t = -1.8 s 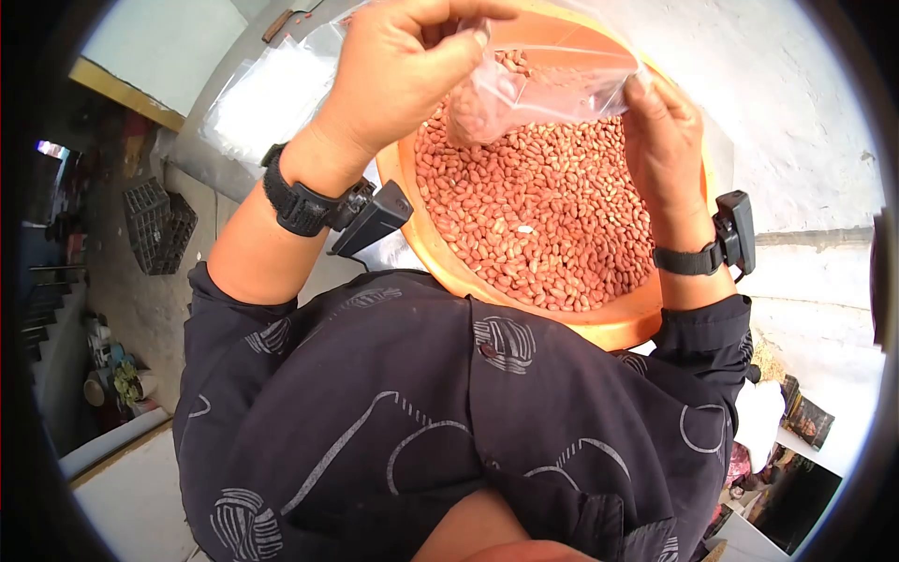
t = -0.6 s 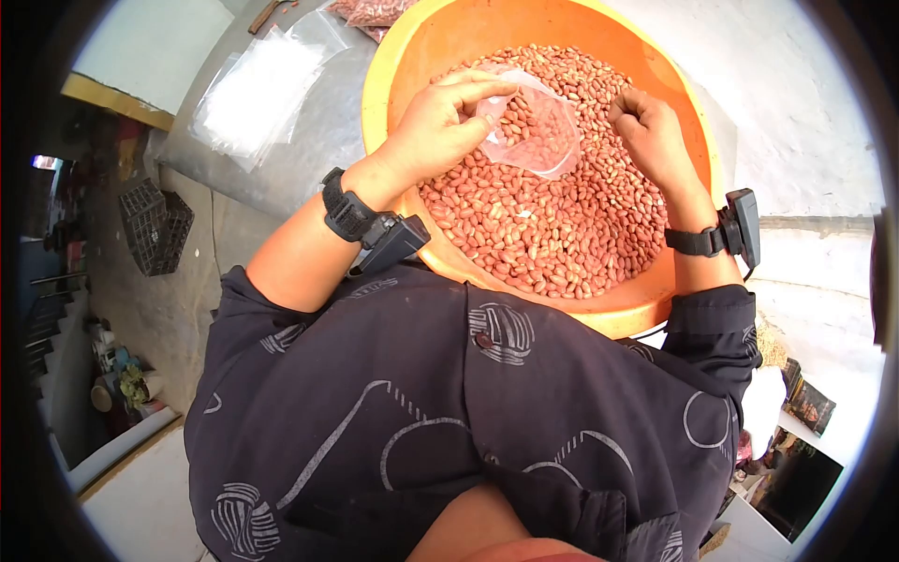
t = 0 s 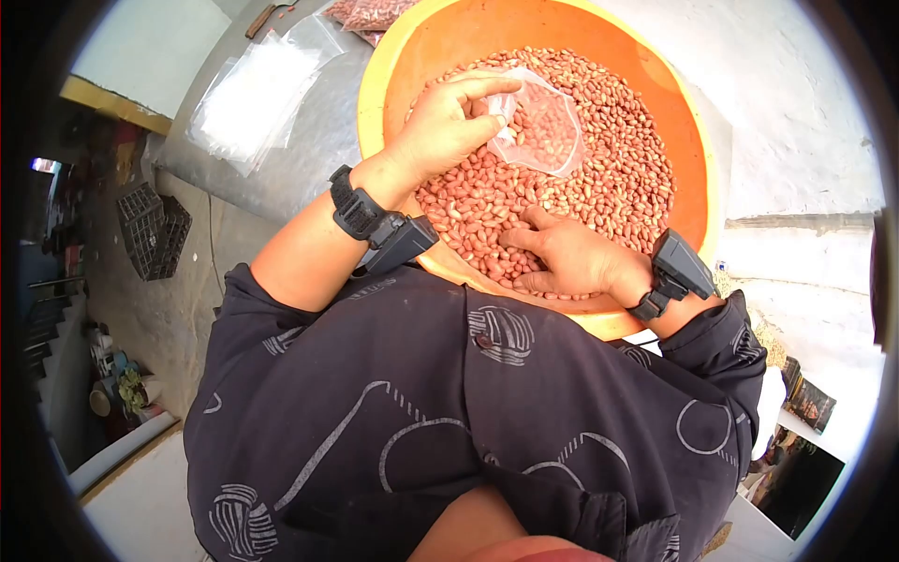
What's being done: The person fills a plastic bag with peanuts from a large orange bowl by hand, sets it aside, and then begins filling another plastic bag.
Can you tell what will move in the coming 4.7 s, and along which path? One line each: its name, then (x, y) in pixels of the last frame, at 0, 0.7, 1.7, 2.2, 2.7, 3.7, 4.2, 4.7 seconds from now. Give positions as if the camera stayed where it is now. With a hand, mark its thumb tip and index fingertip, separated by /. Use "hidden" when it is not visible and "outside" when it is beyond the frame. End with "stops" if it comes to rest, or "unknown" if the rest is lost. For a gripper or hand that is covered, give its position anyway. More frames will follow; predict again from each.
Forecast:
clear zip bag filled with peanuts: (535, 124) (525, 126) (525, 110) (518, 118) (524, 112) (517, 122) (521, 112) (520, 111)
left hand: (499, 122)/(518, 91) (500, 125)/(524, 89) (483, 118)/(499, 79) (488, 119)/(504, 83) (479, 121)/(495, 83) (485, 119)/(494, 85) (474, 118)/(487, 78) (475, 120)/(489, 83)
right hand: (530, 282)/(505, 236) (525, 130)/(522, 110) (511, 249)/(499, 226) (533, 120)/(530, 116) (605, 150)/(615, 144) (523, 107)/(520, 90) (591, 173)/(597, 161) (525, 254)/(513, 242)

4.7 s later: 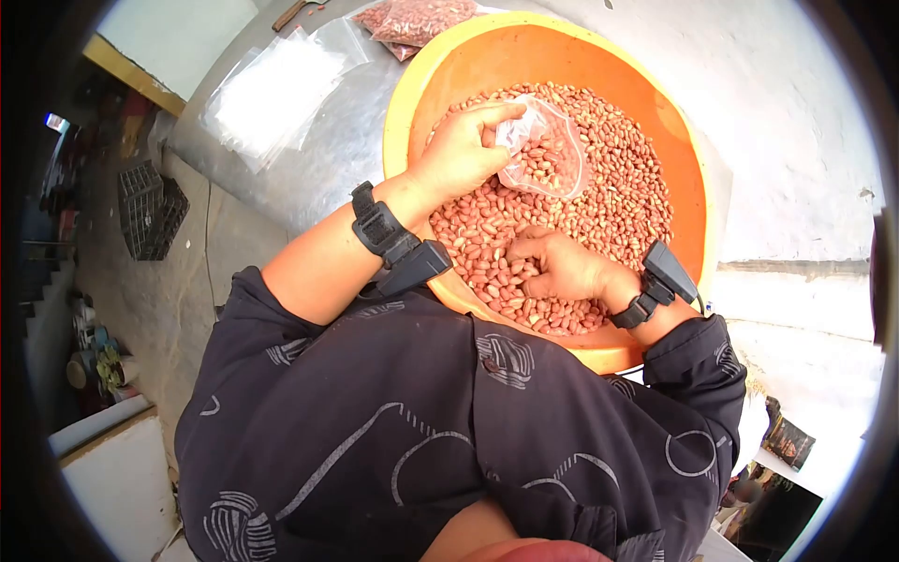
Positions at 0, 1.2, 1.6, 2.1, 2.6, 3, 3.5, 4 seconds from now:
left hand: (499, 153)/(516, 117) (491, 151)/(510, 109) (496, 152)/(511, 112) (495, 151)/(510, 110) (494, 151)/(508, 107) (494, 152)/(510, 109) (507, 152)/(521, 116) (492, 187)/(495, 173)
right hand: (530, 287)/(520, 274) (518, 272)/(521, 233) (550, 283)/(541, 270) (600, 121)/(594, 116) (529, 283)/(524, 249) (563, 209)/(565, 209) (552, 126)/(562, 122) (596, 114)/(599, 121)

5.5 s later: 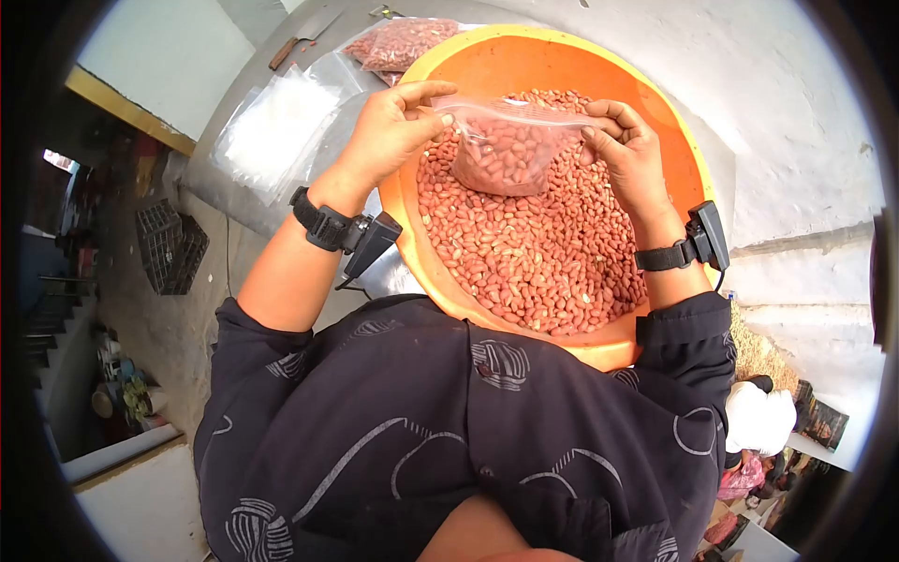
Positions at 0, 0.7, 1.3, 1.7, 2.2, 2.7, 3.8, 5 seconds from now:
clear zip bag filled with peanuts: (508, 146) (508, 145) (511, 144) (512, 144) (524, 169) (525, 170) (515, 150) (518, 161)
left hand: (451, 118)/(456, 91) (443, 105)/(447, 100) (436, 88)/(441, 94) (442, 87)/(446, 76) (575, 120)/(572, 101) (580, 120)/(574, 111) (468, 101)/(463, 85) (493, 128)/(492, 119)
right hand: (586, 129)/(585, 111) (584, 128)/(582, 126) (600, 120)/(593, 118) (600, 121)/(593, 116) (593, 130)/(587, 125) (597, 125)/(591, 122) (598, 121)/(595, 119) (560, 143)/(562, 109)

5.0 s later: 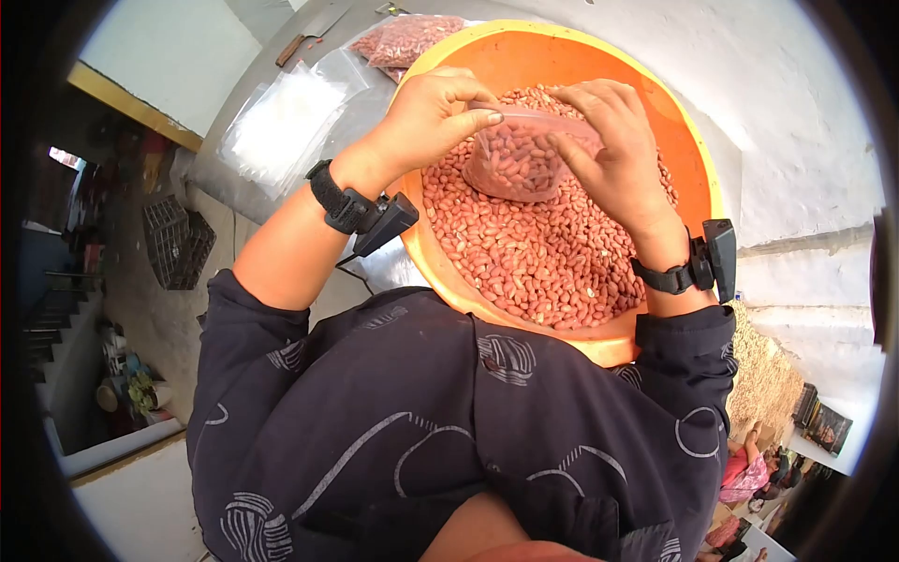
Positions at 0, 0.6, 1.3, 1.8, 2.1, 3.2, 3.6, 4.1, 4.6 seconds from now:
clear zip bag filled with peanuts: (520, 152) (521, 155) (530, 143) (529, 140) (529, 140) (355, 76) (306, 108) (367, 62) (422, 29)
left hand: (495, 119)/(494, 110) (493, 115)/(486, 103) (482, 97)/(470, 88) (481, 146)/(481, 103) (485, 180)/(504, 138) (328, 100)/(324, 51) (295, 124)/(289, 98) (356, 67)/(354, 45) (364, 30)/(357, 26)
right hand: (562, 134)/(563, 99) (575, 135)/(579, 127) (619, 155)/(624, 144) (566, 194)/(563, 142) (544, 194)/(545, 139) (581, 146)/(564, 116) (547, 260)/(538, 214) (531, 270)/(537, 235) (533, 264)/(535, 233)

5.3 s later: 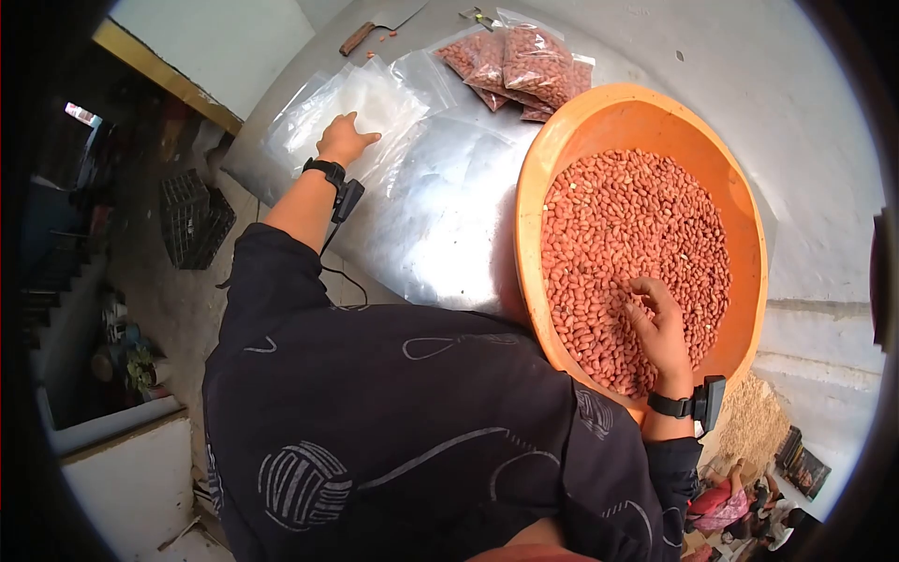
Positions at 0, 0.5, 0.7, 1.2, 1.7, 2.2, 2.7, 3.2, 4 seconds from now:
clear plastic zip bag: (358, 110) (364, 112) (361, 113) (421, 86) (661, 211) (685, 255) (675, 253) (655, 258) (668, 258)
left hand: (378, 138)/(352, 115) (369, 141)/(363, 137) (361, 133)/(358, 131) (411, 93)/(417, 81) (636, 246)/(648, 243) (667, 271)/(670, 256) (686, 242)/(690, 242) (683, 270)/(674, 266) (679, 226)/(674, 219)
right hand: (630, 308)/(635, 286) (632, 304)/(634, 285) (632, 305)/(634, 285) (662, 331)/(660, 302) (734, 299)/(707, 238) (707, 269)/(709, 241) (682, 272)/(690, 247) (682, 262)/(677, 262) (695, 257)/(695, 256)

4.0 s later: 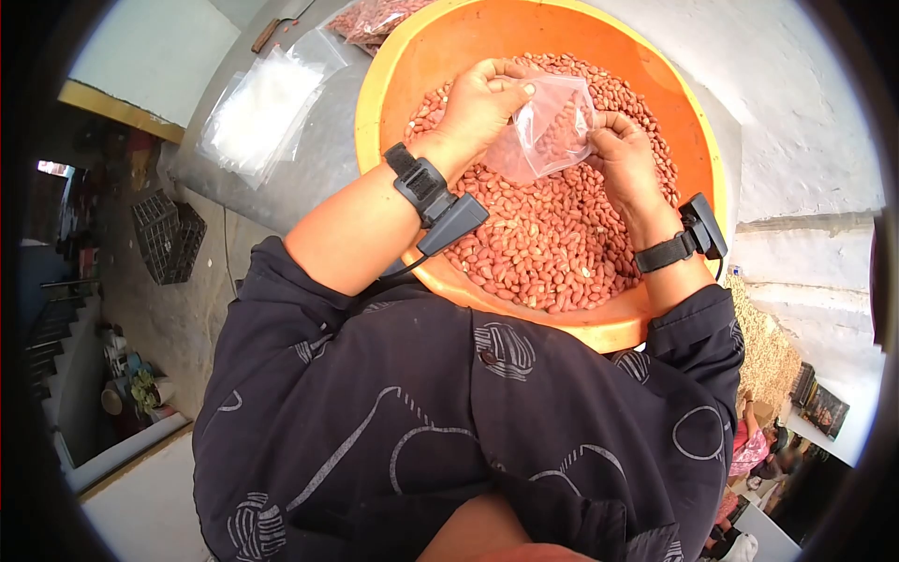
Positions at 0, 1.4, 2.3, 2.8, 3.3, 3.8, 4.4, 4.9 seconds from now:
clear plastic zip bag: (541, 129) (475, 73) (474, 75) (474, 76) (474, 76) (474, 77) (480, 71) (513, 154)
left hand: (536, 87)/(530, 82) (444, 53)/(445, 51) (444, 54)/(443, 51) (444, 52)/(442, 49) (443, 53)/(443, 49) (439, 51)/(442, 46) (448, 38)/(448, 35) (537, 125)/(542, 128)
right hand: (589, 128)/(588, 126) (555, 103)/(550, 87) (542, 103)/(538, 97) (537, 108)/(534, 104) (534, 109)/(533, 109) (535, 94)/(546, 72) (529, 236)/(511, 222) (581, 114)/(573, 105)

